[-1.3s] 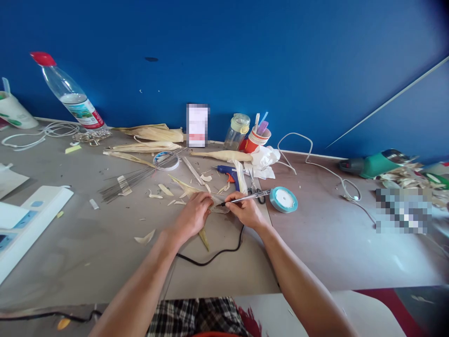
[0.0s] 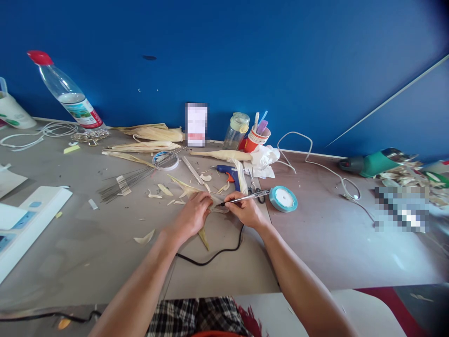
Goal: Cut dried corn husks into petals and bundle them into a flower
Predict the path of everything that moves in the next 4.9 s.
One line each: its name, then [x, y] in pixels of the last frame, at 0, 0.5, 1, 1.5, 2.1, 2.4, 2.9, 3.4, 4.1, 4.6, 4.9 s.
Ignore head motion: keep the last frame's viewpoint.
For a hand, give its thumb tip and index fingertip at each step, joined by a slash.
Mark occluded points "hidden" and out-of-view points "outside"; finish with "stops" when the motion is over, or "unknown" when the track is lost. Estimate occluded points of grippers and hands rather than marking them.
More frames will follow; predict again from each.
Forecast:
black and silver pen: [244, 198] [243, 198] [245, 197] [247, 198] [249, 196] [252, 196] [254, 195] [255, 194] [235, 219] [256, 208] [242, 220]
broad pointed corn husk: [215, 204] [215, 204] [215, 204] [215, 204] [216, 203] [216, 203] [216, 203] [216, 203] [216, 203] [222, 180] [213, 180]
left hand: [208, 209]/[214, 209] [208, 209]/[214, 208] [208, 209]/[214, 208] [208, 209]/[214, 208] [207, 209]/[214, 208] [207, 210]/[214, 207] [207, 209]/[214, 208] [207, 209]/[214, 207] [209, 207]/[215, 206] [221, 201]/[224, 205] [208, 191]/[212, 195]
right hand: [227, 203]/[225, 204] [227, 204]/[224, 205] [228, 204]/[226, 205] [229, 205]/[227, 206] [234, 204]/[232, 205] [236, 205]/[235, 206] [239, 204]/[237, 205] [241, 204]/[240, 205] [231, 207]/[222, 200] [236, 195]/[238, 185] [226, 204]/[226, 195]

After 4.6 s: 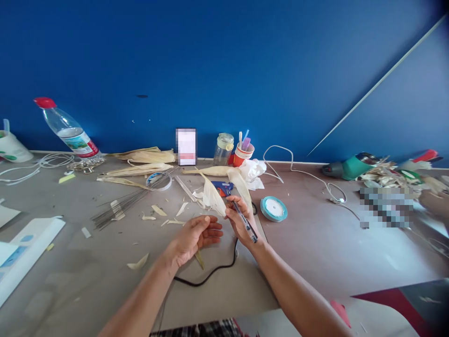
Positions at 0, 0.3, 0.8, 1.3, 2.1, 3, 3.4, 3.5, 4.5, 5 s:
black and silver pen: [245, 222] [233, 235] [226, 227] [205, 230] stops
broad pointed corn husk: [213, 197] [203, 198] [187, 200] [179, 195] [165, 192] [179, 196] [179, 197] [180, 197] stops
black-handled scissors: [250, 206] [250, 206] hidden hidden hidden [244, 200] [245, 198] [250, 197] [251, 192] [252, 191]
pale curved corn husk strip: [241, 186] [241, 186] [241, 186] [241, 186] [241, 186] [241, 181] [237, 181] [241, 182] [243, 196] [243, 195]
left hand: [211, 217]/[216, 222] [200, 208]/[204, 213] [195, 206]/[192, 211] [189, 203]/[186, 207] [178, 199]/[176, 204] [188, 204]/[187, 212] [186, 204]/[186, 212] [186, 205]/[186, 212] [189, 205]/[186, 209] [191, 205]/[189, 210]
right hand: [226, 210]/[228, 200] [218, 220]/[217, 211] [229, 214]/[219, 202] [239, 202]/[232, 196] [245, 202]/[240, 203] [244, 206]/[247, 196] [247, 201]/[249, 195] [250, 198]/[253, 193] [256, 191]/[258, 194] [261, 186]/[256, 187]

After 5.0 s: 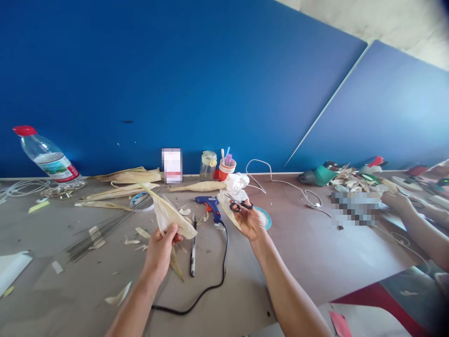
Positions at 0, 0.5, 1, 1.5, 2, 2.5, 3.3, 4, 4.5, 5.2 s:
broad pointed corn husk: [169, 215] [170, 215] [165, 215] [157, 213] stops
black-handled scissors: [237, 204] [231, 213] [213, 228] [215, 248] [207, 252] stops
pale curved corn husk strip: [229, 209] [218, 221] [218, 213] stops
left hand: [178, 224]/[176, 229] [176, 224]/[175, 229] [170, 223]/[173, 232] [161, 222]/[165, 233] [163, 223]/[168, 233] [165, 223]/[169, 231] [166, 223]/[170, 232] [160, 222]/[167, 233] stops
right hand: [244, 198]/[240, 200] [238, 212]/[224, 207] [218, 236]/[205, 226] [213, 256]/[205, 249] [204, 261]/[199, 257] [202, 262]/[196, 257] stops

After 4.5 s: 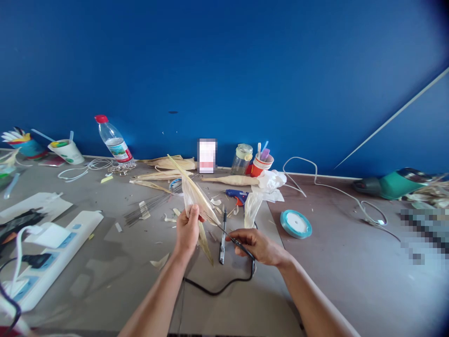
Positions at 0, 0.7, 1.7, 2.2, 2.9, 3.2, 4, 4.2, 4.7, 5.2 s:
broad pointed corn husk: [194, 195] [195, 195] [197, 196] [198, 198] [201, 198] [201, 198] [199, 197] [194, 196] [232, 220] [249, 218]
black-handled scissors: [234, 242] [234, 242] [233, 240] [232, 239] [233, 240] [233, 240] [234, 240] [240, 243] [248, 214] [264, 207]
left hand: [196, 205]/[200, 216] [197, 205]/[200, 216] [199, 206]/[203, 217] [201, 207]/[203, 215] [204, 207]/[205, 217] [204, 208]/[206, 218] [202, 207]/[204, 220] [199, 205]/[200, 211] [234, 232]/[233, 242] [244, 248]/[243, 237]
right hand: [231, 251]/[225, 245] [231, 253]/[225, 244] [230, 251]/[224, 243] [230, 251]/[224, 243] [229, 250]/[224, 241] [230, 250]/[225, 241] [232, 251]/[226, 243] [245, 254]/[233, 246] [246, 220]/[240, 213] [256, 212]/[257, 204]

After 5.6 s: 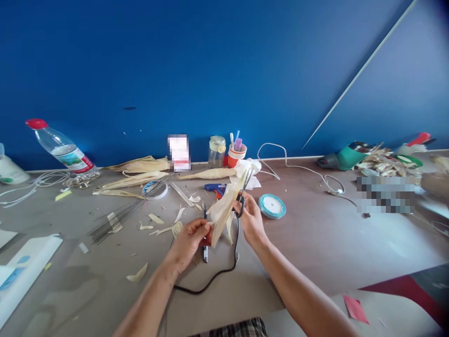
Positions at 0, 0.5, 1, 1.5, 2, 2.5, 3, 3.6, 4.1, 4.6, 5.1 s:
broad pointed corn husk: [222, 210] [200, 209] [196, 202] [192, 200] [216, 216] [216, 226] [215, 220] [213, 222] [214, 222] [222, 211] [217, 200]
black-handled scissors: [242, 196] [230, 214] [225, 230] [223, 228] [222, 230] [222, 232] [219, 231] [215, 230] [215, 229] [219, 221] [228, 209]
left hand: [212, 225]/[212, 231] [198, 216]/[199, 221] [192, 217]/[195, 217] [190, 216]/[191, 215] [182, 210]/[183, 210] [181, 212]/[183, 211] [182, 213]/[183, 211] stops
right hand: [235, 200]/[237, 195] [236, 222]/[222, 216] [224, 234]/[220, 237] [223, 229]/[218, 233] [225, 231]/[216, 234] [219, 236]/[215, 239] [214, 238]/[212, 236] [212, 238]/[209, 235] [213, 234]/[210, 235] [224, 222]/[214, 223] [230, 206]/[220, 208]

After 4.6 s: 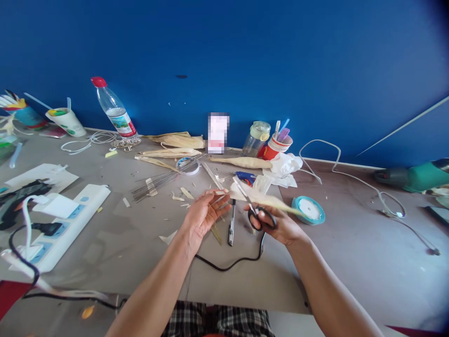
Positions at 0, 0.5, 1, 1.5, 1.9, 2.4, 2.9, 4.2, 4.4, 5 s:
broad pointed corn husk: [265, 199] [258, 187] stops
black-handled scissors: [255, 209] [267, 199] [247, 218] [246, 219] [245, 220] [244, 219] [243, 219] [246, 214] [257, 203] [252, 205]
small corn husk petal: [220, 193] [218, 191] [221, 193] [221, 193] [217, 193] [216, 194] [215, 194] [223, 193] [227, 201] [242, 214]
left hand: [216, 192]/[218, 192] [221, 192]/[220, 191] [225, 194]/[221, 193] [225, 193]/[220, 192] [226, 193]/[219, 192] [225, 193]/[219, 192] [225, 194]/[219, 192] [228, 197]/[226, 198] [233, 200]/[227, 201] [251, 222]/[245, 207]
right hand: [262, 210]/[247, 209] [271, 197]/[256, 196] [241, 222]/[236, 215] [241, 224]/[235, 217] [239, 225]/[235, 220] [239, 225]/[235, 220] [239, 226]/[234, 219] [244, 221]/[239, 212] [250, 210]/[247, 197] [246, 215]/[248, 197]

